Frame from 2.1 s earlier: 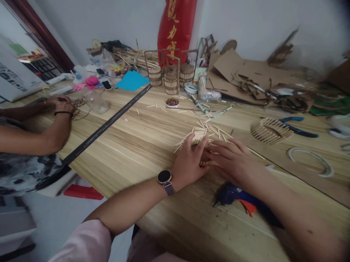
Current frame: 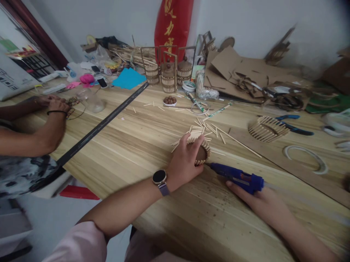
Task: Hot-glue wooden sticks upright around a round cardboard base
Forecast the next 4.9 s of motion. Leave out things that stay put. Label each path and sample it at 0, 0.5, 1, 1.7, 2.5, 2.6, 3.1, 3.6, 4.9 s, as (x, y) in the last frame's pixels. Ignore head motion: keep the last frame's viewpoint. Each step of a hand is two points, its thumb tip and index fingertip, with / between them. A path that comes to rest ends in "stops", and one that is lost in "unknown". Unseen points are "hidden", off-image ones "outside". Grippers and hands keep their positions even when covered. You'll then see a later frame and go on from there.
blue hot glue gun: (241, 178) (239, 178) (239, 177) (239, 177) (247, 191) stops

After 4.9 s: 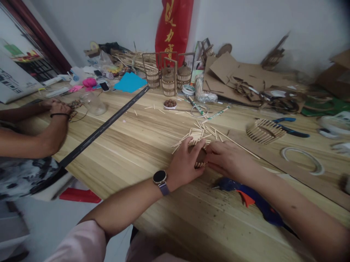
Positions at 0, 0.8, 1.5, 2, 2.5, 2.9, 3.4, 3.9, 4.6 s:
round cardboard base with upright sticks: (199, 155) (199, 155) (200, 158) (202, 159) (202, 157) (201, 158) (246, 134) (252, 143) (268, 140)
left hand: (203, 167)/(205, 140) (202, 167)/(205, 139) (204, 178)/(205, 141) (202, 180)/(204, 138) (205, 176)/(201, 136) (205, 178)/(202, 139) (210, 176)/(200, 141) (206, 166)/(199, 144) (210, 151)/(211, 138)
right hand: (205, 161)/(207, 165) (206, 160)/(209, 164) (212, 160)/(210, 163) (220, 163)/(215, 149) (211, 166)/(210, 153) (208, 167)/(207, 169) (250, 141)/(249, 142) (256, 155)/(252, 153) (271, 148)/(266, 149)

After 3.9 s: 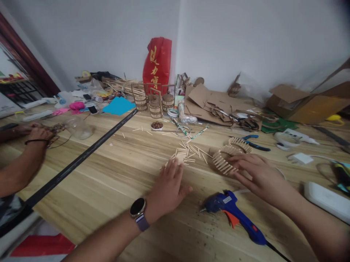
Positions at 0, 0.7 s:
round cardboard base with upright sticks: (227, 161) (238, 157)
left hand: (192, 187)/(184, 164) (195, 169)/(195, 156)
right hand: (231, 172)/(229, 170) (242, 165)/(239, 165)

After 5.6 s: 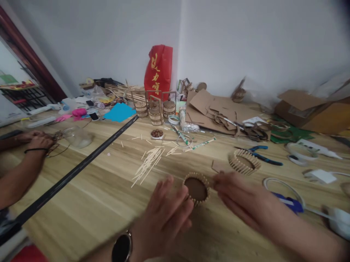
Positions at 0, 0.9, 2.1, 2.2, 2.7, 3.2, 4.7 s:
thin curved cardboard strip: (214, 167) (205, 239) (197, 161) (196, 157) (198, 187) (200, 221) (200, 166)
left hand: (185, 216)/(189, 203) (167, 228)/(170, 226) (170, 170)/(173, 171) (170, 165)/(175, 166) (179, 199)/(177, 202) (193, 226)/(182, 211) (183, 196)/(178, 191)
right hand: (224, 194)/(213, 190) (244, 247)/(252, 261) unknown

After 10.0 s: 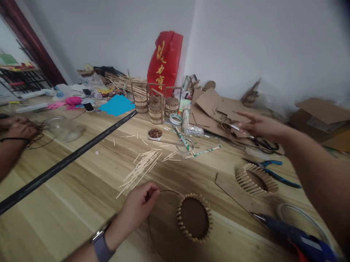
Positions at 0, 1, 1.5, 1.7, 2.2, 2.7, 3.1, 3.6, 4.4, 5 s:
thin curved cardboard strip: (156, 195) (154, 195) (160, 189) (156, 189) (152, 186) (134, 241) (194, 233) (213, 220) (216, 238) (205, 255)
left hand: (159, 191)/(159, 198) (159, 191)/(159, 199) (158, 191)/(160, 191) (156, 190)/(158, 187) (151, 186)/(149, 175) unknown

